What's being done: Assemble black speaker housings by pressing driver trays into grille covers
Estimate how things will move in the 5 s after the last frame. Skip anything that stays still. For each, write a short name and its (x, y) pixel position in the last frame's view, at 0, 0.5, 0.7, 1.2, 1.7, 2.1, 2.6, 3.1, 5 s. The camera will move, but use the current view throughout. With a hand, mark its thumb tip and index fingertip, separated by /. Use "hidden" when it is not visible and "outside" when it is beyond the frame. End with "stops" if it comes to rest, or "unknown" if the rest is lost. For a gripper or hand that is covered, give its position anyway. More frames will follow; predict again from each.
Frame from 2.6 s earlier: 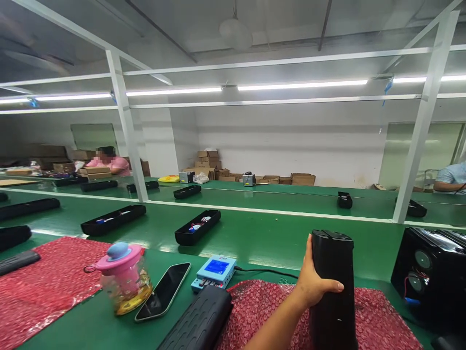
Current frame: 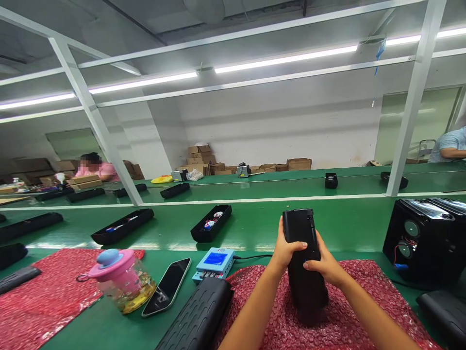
assembled black speaker housing: (305, 262) (304, 261) (304, 261) (299, 260) (289, 254) (297, 258) (302, 261) (301, 264) (326, 218)
left hand: (306, 244)/(286, 216) (305, 245)/(289, 217) (305, 245)/(287, 217) (305, 242)/(288, 216) (307, 237)/(291, 215) (305, 241)/(289, 216) (305, 246)/(288, 217) (305, 254)/(287, 217) (224, 230)/(227, 230)
right hand: (305, 264)/(310, 229) (304, 263)/(312, 230) (304, 263)/(312, 230) (302, 264)/(312, 226) (298, 267)/(310, 222) (301, 266)/(311, 225) (304, 264)/(312, 229) (304, 266)/(313, 230) (311, 213)/(315, 209)

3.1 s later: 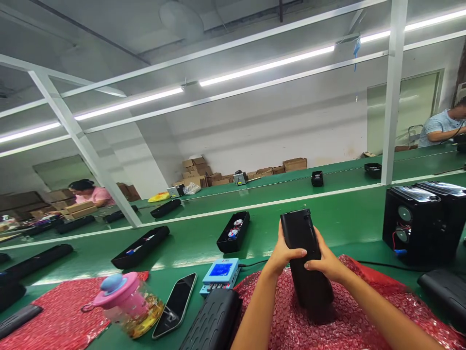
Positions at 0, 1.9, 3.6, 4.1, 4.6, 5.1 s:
assembled black speaker housing: (307, 262) (327, 214) (335, 210) stops
black speaker driver tray: (234, 231) (234, 231) (246, 236) (238, 267) (298, 300) (320, 298)
black speaker grille cover: (214, 322) (214, 322) (214, 322) (214, 322) (214, 322) outside
left hand: (307, 253)/(286, 218) (223, 240)/(227, 239) unknown
right hand: (307, 264)/(312, 227) (310, 212)/(313, 207) (258, 231)/(267, 230) (271, 251)/(287, 253) (292, 321)/(307, 305) (312, 345)/(315, 323)

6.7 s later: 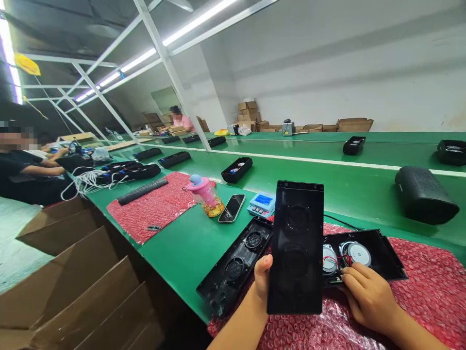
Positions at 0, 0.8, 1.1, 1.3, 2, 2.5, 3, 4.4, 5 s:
black speaker driver tray: (353, 259) (351, 257) (351, 257) (349, 253) (349, 270) (347, 272) (351, 269) (354, 269) (354, 272)
black speaker grille cover: (296, 247) (293, 243) (293, 244) (291, 243) (351, 249) (350, 251) (353, 248) (355, 249) (355, 251)
left hand: (269, 257)/(303, 250) (270, 239)/(309, 238) (271, 240)/(309, 241) (264, 243)/(301, 235) (336, 279)/(353, 225) (332, 279)/(350, 234) (332, 275)/(349, 234) (334, 279)/(351, 236) (329, 287)/(351, 235)
right hand: (346, 282)/(343, 289) (345, 281)/(344, 291) (345, 281)/(343, 288) (342, 279)/(337, 277) (403, 217)/(381, 222) (377, 223)/(375, 229) (384, 228)/(374, 229) (386, 230)/(376, 229) outside

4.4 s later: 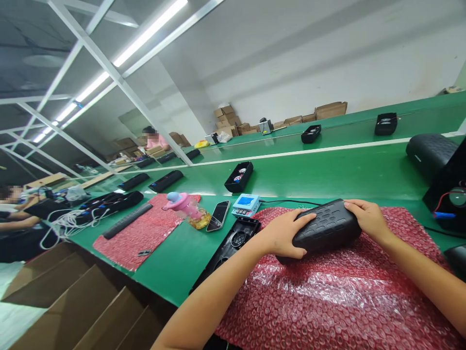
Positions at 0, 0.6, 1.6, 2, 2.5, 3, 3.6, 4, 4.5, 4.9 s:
black speaker driver tray: (322, 243) (321, 246) (312, 230) (307, 230) stops
black speaker grille cover: (320, 227) (320, 228) (309, 211) stops
left hand: (304, 256)/(316, 216) (302, 264)/(316, 215) (302, 235)/(308, 204) (306, 233)/(309, 199) (309, 231)/(310, 203) (310, 230)/(310, 202) (304, 235)/(309, 201) stops
right hand: (345, 204)/(340, 205) (368, 187)/(363, 149) (331, 208)/(333, 190) (322, 218)/(328, 195) (323, 219)/(328, 196) (323, 219)/(329, 196) (323, 218)/(330, 195) (322, 218)/(329, 195) (311, 224)/(321, 200) (312, 224)/(321, 200)

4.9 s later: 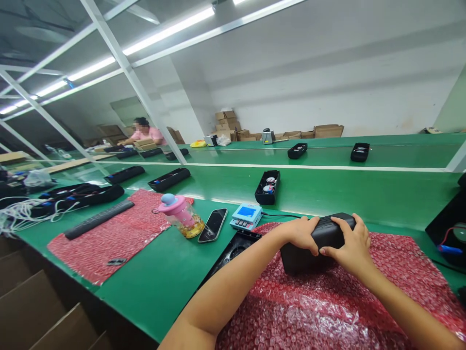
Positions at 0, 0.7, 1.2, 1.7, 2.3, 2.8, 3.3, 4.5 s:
black speaker driver tray: (316, 254) (316, 254) (317, 254) (317, 254) (317, 254) (317, 254) (318, 254) (322, 241)
black speaker driver tray: (268, 187) (268, 187) (268, 187) (268, 187) (268, 187) (268, 187) (268, 187) (294, 187)
right hand: (322, 246)/(333, 220) (323, 245)/(332, 220) (329, 245)/(330, 220) (334, 243)/(331, 218) (334, 243)/(331, 219) (333, 243)/(331, 220) (333, 243)/(332, 220) (307, 195)/(306, 190)

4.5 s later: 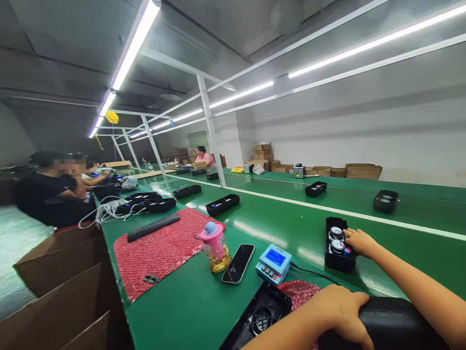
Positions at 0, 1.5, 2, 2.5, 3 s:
black speaker driver tray: (382, 340) (360, 339) (376, 340) (377, 336) (379, 345)
black speaker grille cover: (382, 314) (370, 301) (370, 298) (371, 295) (373, 302)
black speaker driver tray: (339, 244) hidden hidden hidden outside
left hand: outside/(371, 309) (371, 338)/(372, 299) (369, 332)/(370, 293) (368, 330)/(370, 294) (373, 347)/(369, 292)
right hand: (347, 250)/(345, 243) outside outside outside outside

